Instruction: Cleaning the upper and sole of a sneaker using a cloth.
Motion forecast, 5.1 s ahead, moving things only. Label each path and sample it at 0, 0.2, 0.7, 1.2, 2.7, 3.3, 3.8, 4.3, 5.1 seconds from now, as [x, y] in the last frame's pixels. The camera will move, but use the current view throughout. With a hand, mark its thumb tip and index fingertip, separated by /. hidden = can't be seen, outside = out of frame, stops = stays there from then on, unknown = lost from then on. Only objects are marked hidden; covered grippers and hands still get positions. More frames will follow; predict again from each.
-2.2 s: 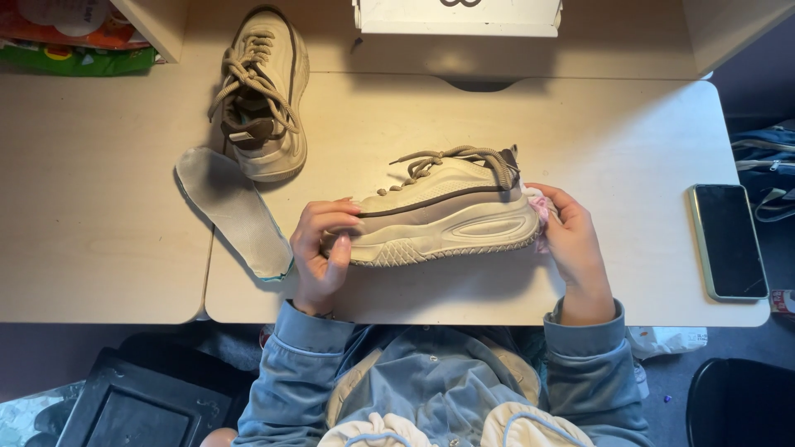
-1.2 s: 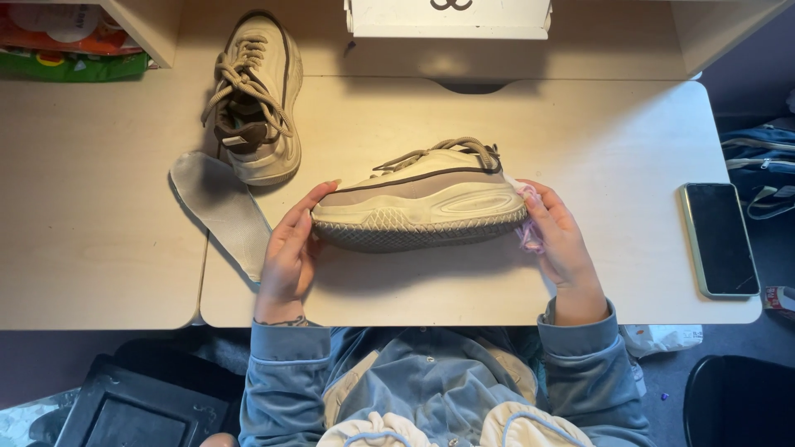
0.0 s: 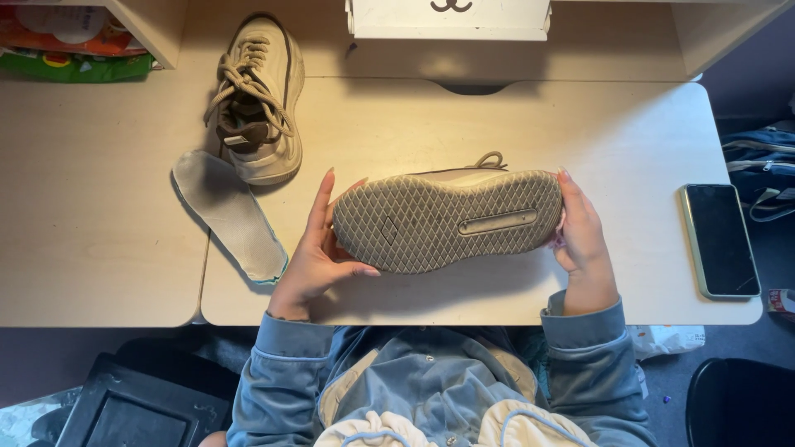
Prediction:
beige sneaker: [447, 220] [435, 213] [453, 202] [463, 199] [464, 181] [463, 174] stops
white and pink cloth: [555, 236] [544, 237] [561, 219] [539, 186] [377, 197] [366, 216] [360, 212] [354, 215] [363, 202]
left hand: [377, 280]/[327, 173] [370, 270]/[315, 160] [382, 278]/[345, 164] [407, 270]/[382, 176] [407, 257]/[377, 171] [392, 233]/[370, 170] [390, 236]/[370, 168] [392, 245]/[370, 173] [394, 249]/[372, 169]
right hand: [562, 170]/[535, 178] [555, 177]/[532, 202] [572, 163]/[558, 166] [519, 198]/[536, 187] [365, 214]/[367, 189] [358, 242]/[347, 236] [361, 231]/[353, 228] [367, 228]/[357, 226] [360, 229]/[349, 223]

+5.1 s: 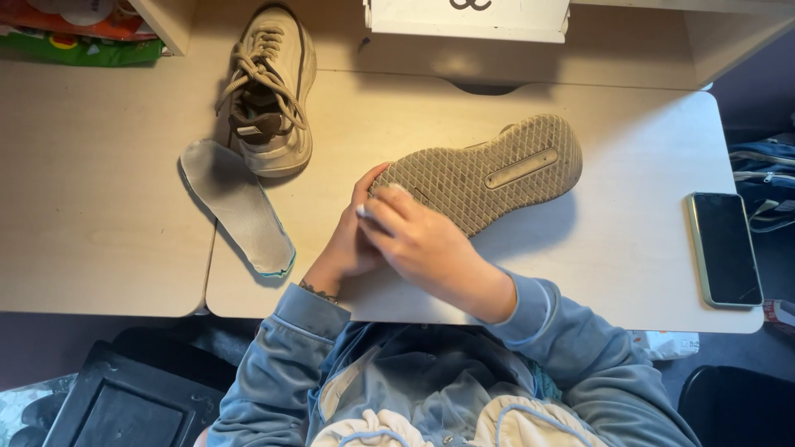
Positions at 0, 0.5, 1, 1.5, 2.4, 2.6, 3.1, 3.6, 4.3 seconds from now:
white and pink cloth: [378, 201] [394, 210] [399, 208] [398, 214] [484, 204] [480, 207] [529, 190] [526, 191] [547, 183]
left hand: [404, 250]/[385, 168] [405, 249]/[383, 171] [408, 251]/[385, 173] [407, 251]/[384, 165] [419, 256]/[383, 159] stops
right hand: [373, 228]/[362, 222] [387, 241]/[369, 231] [390, 234]/[371, 227] [390, 241]/[373, 233] [499, 217]/[476, 196] [489, 228]/[471, 200] [541, 204]/[525, 178] [543, 209]/[523, 180] [560, 197]/[547, 171]

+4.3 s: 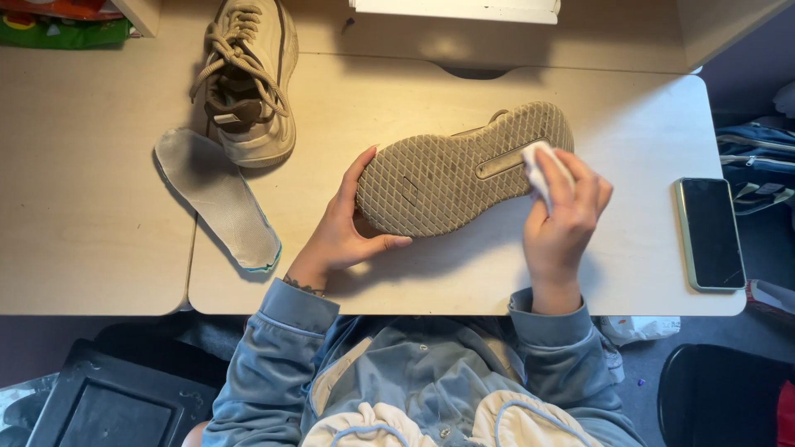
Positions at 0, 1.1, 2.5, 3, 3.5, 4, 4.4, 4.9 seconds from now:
white and pink cloth: [539, 169] [446, 212] [470, 131] [450, 143] [471, 151] [445, 175] [549, 134] [482, 173]
left hand: [406, 246]/[369, 148] [407, 246]/[368, 147] [408, 240]/[348, 136] [410, 252]/[371, 149] stops
right hand: [551, 183]/[538, 156] [459, 233]/[431, 215] [483, 136]/[461, 115] [460, 158]/[434, 126] [497, 172]/[473, 138] [455, 186]/[435, 156] [569, 161]/[550, 116] [504, 191]/[475, 163]

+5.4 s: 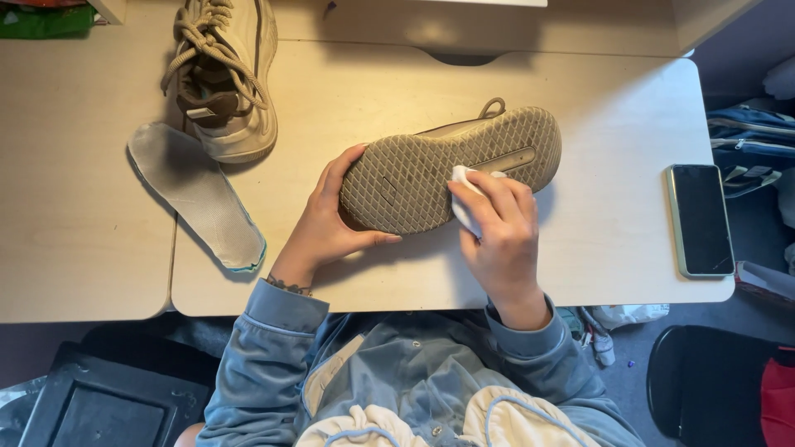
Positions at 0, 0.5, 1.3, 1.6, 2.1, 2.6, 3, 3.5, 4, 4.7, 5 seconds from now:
white and pink cloth: [467, 196] [481, 192] [489, 189] [502, 186] [536, 177] [544, 164] [581, 135] [473, 132] [440, 143] [554, 118] [496, 143]
right hand: [472, 205]/[452, 188] [479, 196]/[472, 185] [491, 193]/[481, 181] [501, 191]/[492, 177] [538, 187]/[527, 166] [544, 170]/[539, 148] [582, 146]/[601, 108] [487, 139]/[479, 112] [443, 160]/[425, 128] [565, 144]/[556, 97] [498, 160]/[475, 132]

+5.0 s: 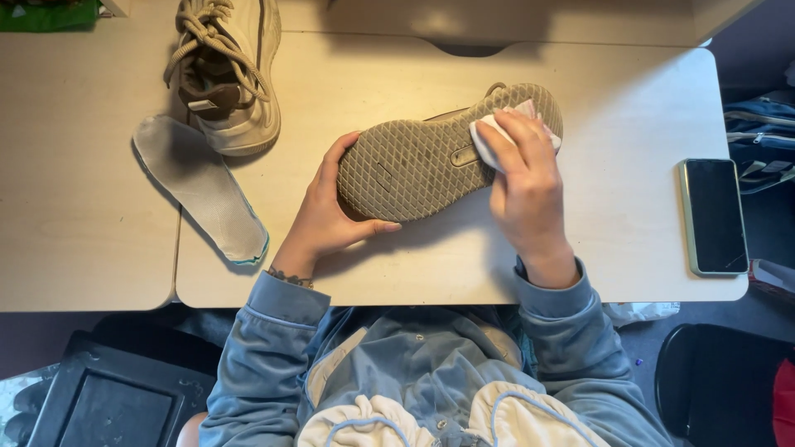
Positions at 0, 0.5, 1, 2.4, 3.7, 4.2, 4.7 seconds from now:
white and pink cloth: [503, 135] [518, 150] [537, 154] [585, 158] [508, 157] [499, 155] [510, 147]
right hand: [505, 154]/[482, 124] [532, 176]/[505, 144] [548, 181]/[534, 138] [585, 165]/[606, 130] [486, 179]/[504, 141] [490, 177]/[502, 149] [506, 169]/[512, 142]

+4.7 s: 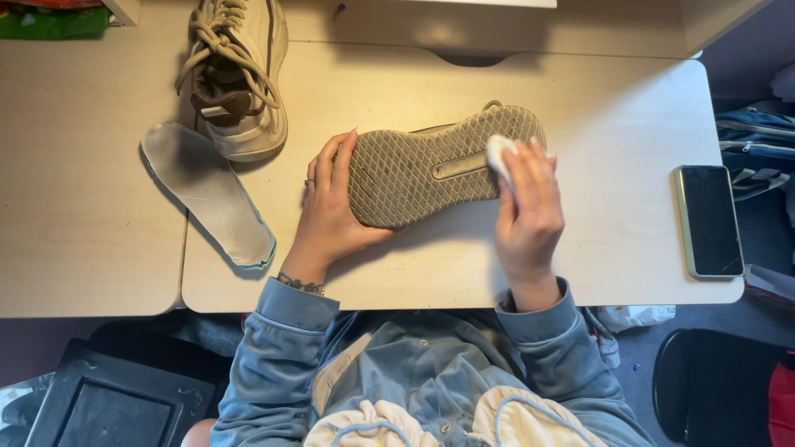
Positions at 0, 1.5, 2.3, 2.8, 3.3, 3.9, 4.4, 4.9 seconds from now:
white and pink cloth: [502, 156] [487, 160] [550, 151] [532, 142] [542, 125] [438, 129] [514, 91] [456, 136]
right hand: [499, 177]/[504, 152] [489, 178]/[488, 161] [554, 162]/[555, 145] [539, 160]/[536, 145] [548, 126]/[553, 113] [409, 142]/[395, 135] [523, 102]/[523, 70] [425, 150]/[410, 148]

